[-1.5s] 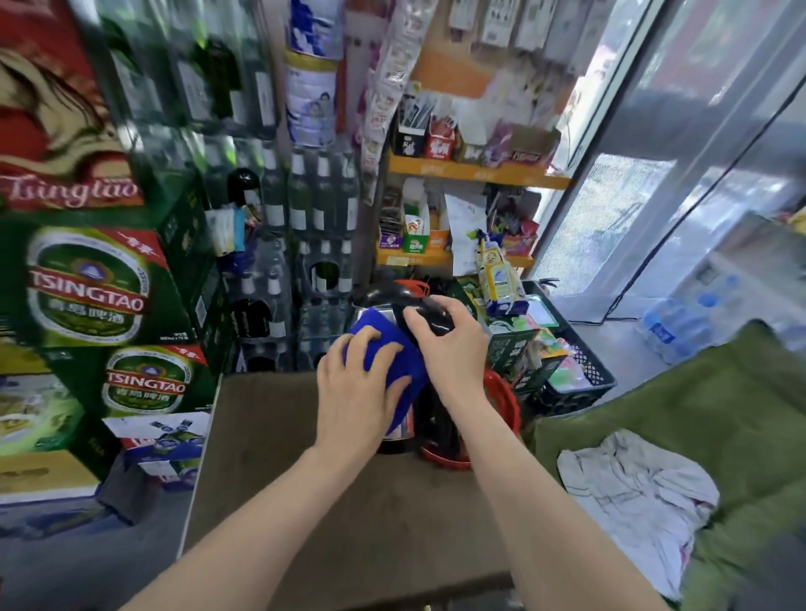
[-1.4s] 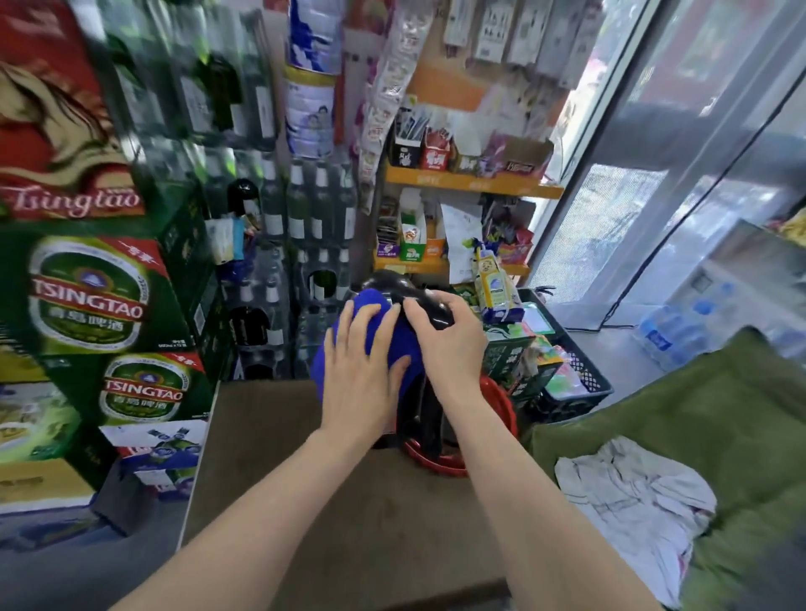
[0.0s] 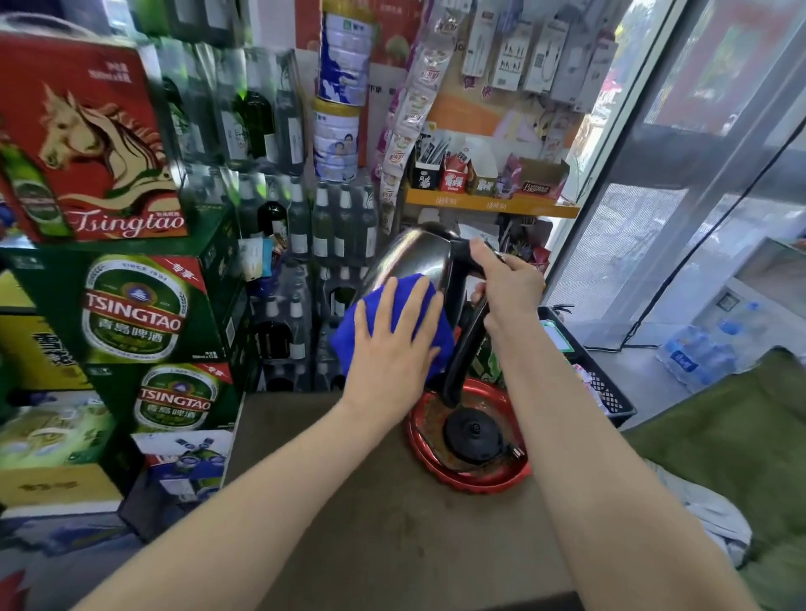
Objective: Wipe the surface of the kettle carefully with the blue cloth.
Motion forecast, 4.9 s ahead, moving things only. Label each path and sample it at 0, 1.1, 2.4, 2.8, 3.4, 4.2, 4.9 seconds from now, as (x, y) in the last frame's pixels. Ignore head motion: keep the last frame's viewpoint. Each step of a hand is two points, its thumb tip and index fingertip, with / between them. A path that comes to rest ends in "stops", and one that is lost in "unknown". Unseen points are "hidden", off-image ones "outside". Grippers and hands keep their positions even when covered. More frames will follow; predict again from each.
steel electric kettle with black handle: (413, 296) (420, 313) (382, 364) (364, 436) (362, 446) (370, 438) (375, 437)
blue cloth: (392, 328) (390, 334) (340, 352) (331, 444) (339, 502) (414, 450) (400, 433)
left hand: (429, 348)/(426, 298) (433, 338)/(405, 294) (321, 309)/(331, 327) (324, 412)/(319, 413) (342, 477)/(339, 473) (394, 440)/(335, 422) (380, 455)/(356, 410)
right hand: (467, 240)/(476, 269) (491, 264)/(497, 284) (414, 307)/(422, 300) (379, 425)/(389, 408) (380, 482)/(392, 463) (416, 434)/(416, 419) (396, 412)/(389, 412)

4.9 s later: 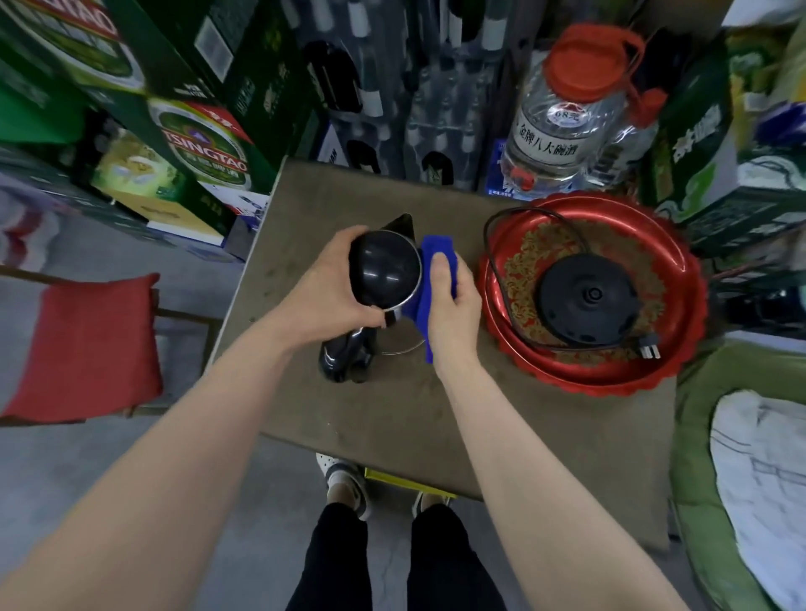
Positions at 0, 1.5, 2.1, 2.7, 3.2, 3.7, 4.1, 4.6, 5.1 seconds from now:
steel electric kettle with black handle: (384, 287) (373, 291) (356, 295) (349, 284) (354, 278) (348, 284) (329, 286) stops
blue cloth: (435, 287) (443, 291) (416, 311) (410, 351) (422, 342) (401, 336) (396, 314) (393, 315) (383, 337)
left hand: (381, 319)/(368, 234) (334, 308)/(370, 211) (371, 321)/(311, 264) (386, 322)/(299, 245) (404, 297)/(302, 247) (353, 323)/(318, 231) (319, 331)/(315, 229) (353, 315)/(304, 229) (355, 314)/(303, 232)
right hand: (433, 256)/(432, 247) (441, 255)/(427, 254) (407, 279)/(399, 265) (416, 316)/(411, 324) (417, 306)/(409, 305) (406, 298)/(405, 291) (391, 277)/(386, 279) (387, 278)/(376, 283) (385, 308)/(390, 303)

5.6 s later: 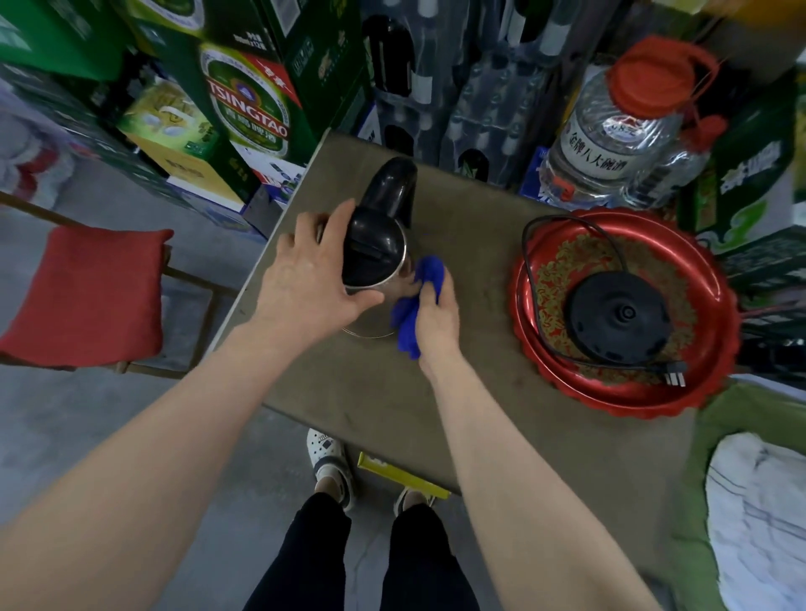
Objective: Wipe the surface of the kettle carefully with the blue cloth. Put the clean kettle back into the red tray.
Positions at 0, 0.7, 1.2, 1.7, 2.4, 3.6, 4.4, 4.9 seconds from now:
steel electric kettle with black handle: (377, 262) (380, 259) (386, 262) (392, 267) (418, 245) (432, 237) (697, 283) (720, 299)
blue cloth: (421, 306) (412, 351) (422, 338) (440, 324) (437, 305) (453, 368) stops
left hand: (380, 299)/(348, 201) (362, 245)/(392, 177) (372, 281)/(361, 188) (354, 276)/(364, 218) (400, 258)/(393, 197) (371, 281)/(367, 250) (605, 264)/(617, 235) (629, 277)/(646, 244)
right hand: (426, 283)/(431, 261) (421, 333)/(436, 310) (429, 323)/(445, 302) (456, 303)/(463, 294) (444, 299)/(468, 290) (466, 308)/(497, 276) (749, 336)/(763, 267) (756, 362)/(760, 309)

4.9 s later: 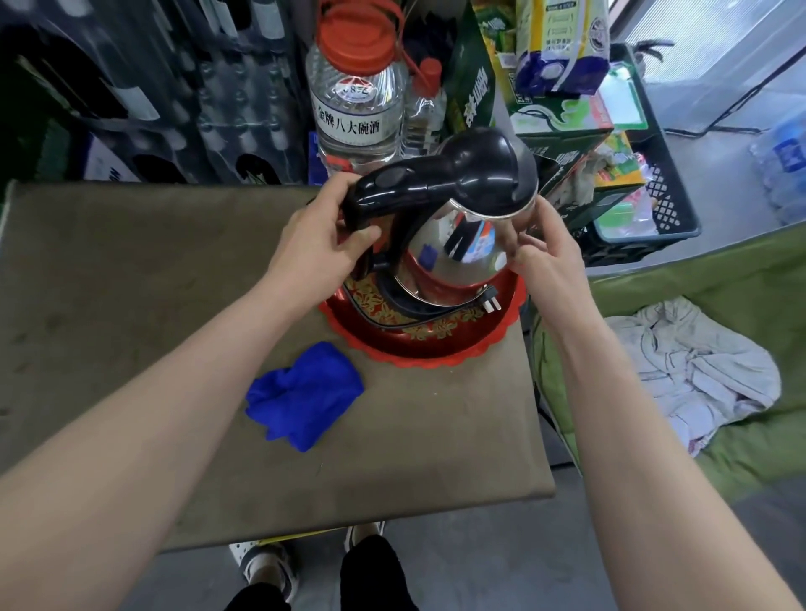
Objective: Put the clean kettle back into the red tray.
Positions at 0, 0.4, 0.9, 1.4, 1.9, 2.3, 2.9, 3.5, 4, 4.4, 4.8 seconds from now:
steel electric kettle with black handle: (463, 220) (463, 218) (448, 230) (464, 216) (460, 224) (466, 221) (465, 227) (436, 212) (447, 229) (444, 200) (445, 214)
left hand: (378, 231)/(374, 192) (363, 238)/(358, 189) (343, 245)/(332, 189) (360, 213)/(358, 151) (354, 221)/(353, 163) (358, 223)/(354, 164) (363, 230)/(363, 173) (332, 229)/(323, 179) (349, 257)/(343, 202) (360, 246)/(350, 189) (355, 254)/(349, 198)
right hand: (519, 266)/(503, 216) (499, 284)/(504, 217) (491, 290)/(495, 220) (519, 202)/(500, 222) (469, 266)/(518, 209) (441, 278)/(496, 225) (443, 283)/(519, 227) (428, 264)/(492, 197) (426, 295)/(508, 223) (442, 278)/(495, 212) (466, 256)/(507, 201)

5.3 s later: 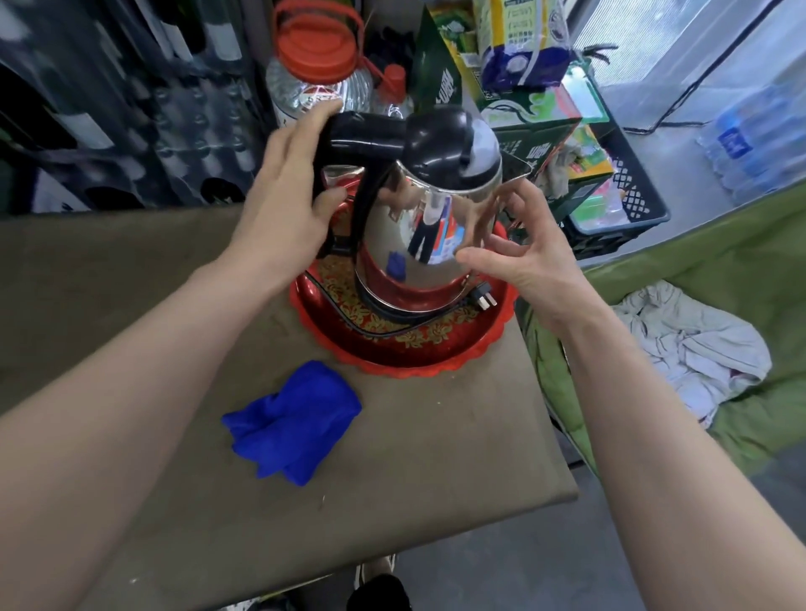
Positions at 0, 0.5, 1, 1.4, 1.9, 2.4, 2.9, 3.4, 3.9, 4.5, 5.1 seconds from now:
steel electric kettle with black handle: (428, 212) (446, 209) (427, 201) (444, 221) (426, 206) (439, 211) (411, 200) (438, 196) (432, 216) (406, 159) (411, 191)
left hand: (340, 189)/(337, 94) (367, 148)/(379, 88) (341, 154)/(350, 94) (361, 168)/(375, 107) (339, 169)/(343, 114) (357, 161)/(365, 102) (317, 166)/(319, 108) (355, 150)/(359, 94) (338, 190)/(339, 128) (277, 136)/(268, 54) (307, 156)/(311, 87)
right hand: (456, 259)/(483, 191) (460, 257)/(505, 188) (440, 242)/(492, 173) (460, 271)/(505, 209) (424, 288)/(466, 225) (430, 292)/(477, 223) (410, 279)/(453, 204) (433, 281)/(480, 211) (462, 304)/(467, 239) (476, 207)/(438, 226) (446, 281)/(470, 190)

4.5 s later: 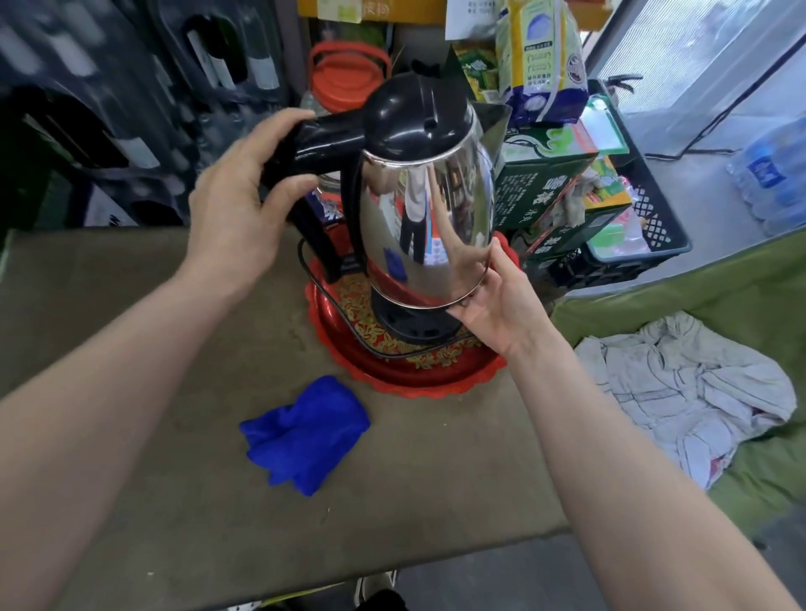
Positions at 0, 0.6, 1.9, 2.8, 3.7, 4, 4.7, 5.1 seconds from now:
steel electric kettle with black handle: (423, 195) (426, 224) (446, 245) (449, 230) (449, 259) (450, 249) (446, 231) (450, 260)
left hand: (308, 177)/(304, 108) (333, 193)/(339, 135) (409, 282)/(386, 216) (421, 285)/(392, 189) (432, 322)/(383, 222) (373, 236)/(347, 159) (361, 235)/(353, 192) (361, 270)/(353, 228)
right hand: (488, 239)/(452, 253) (457, 308)/(484, 223) (454, 296)/(505, 245) (462, 280)/(506, 236) (465, 305)/(498, 246) (476, 285)/(505, 252) (462, 250)/(489, 185) (484, 293)/(502, 222)

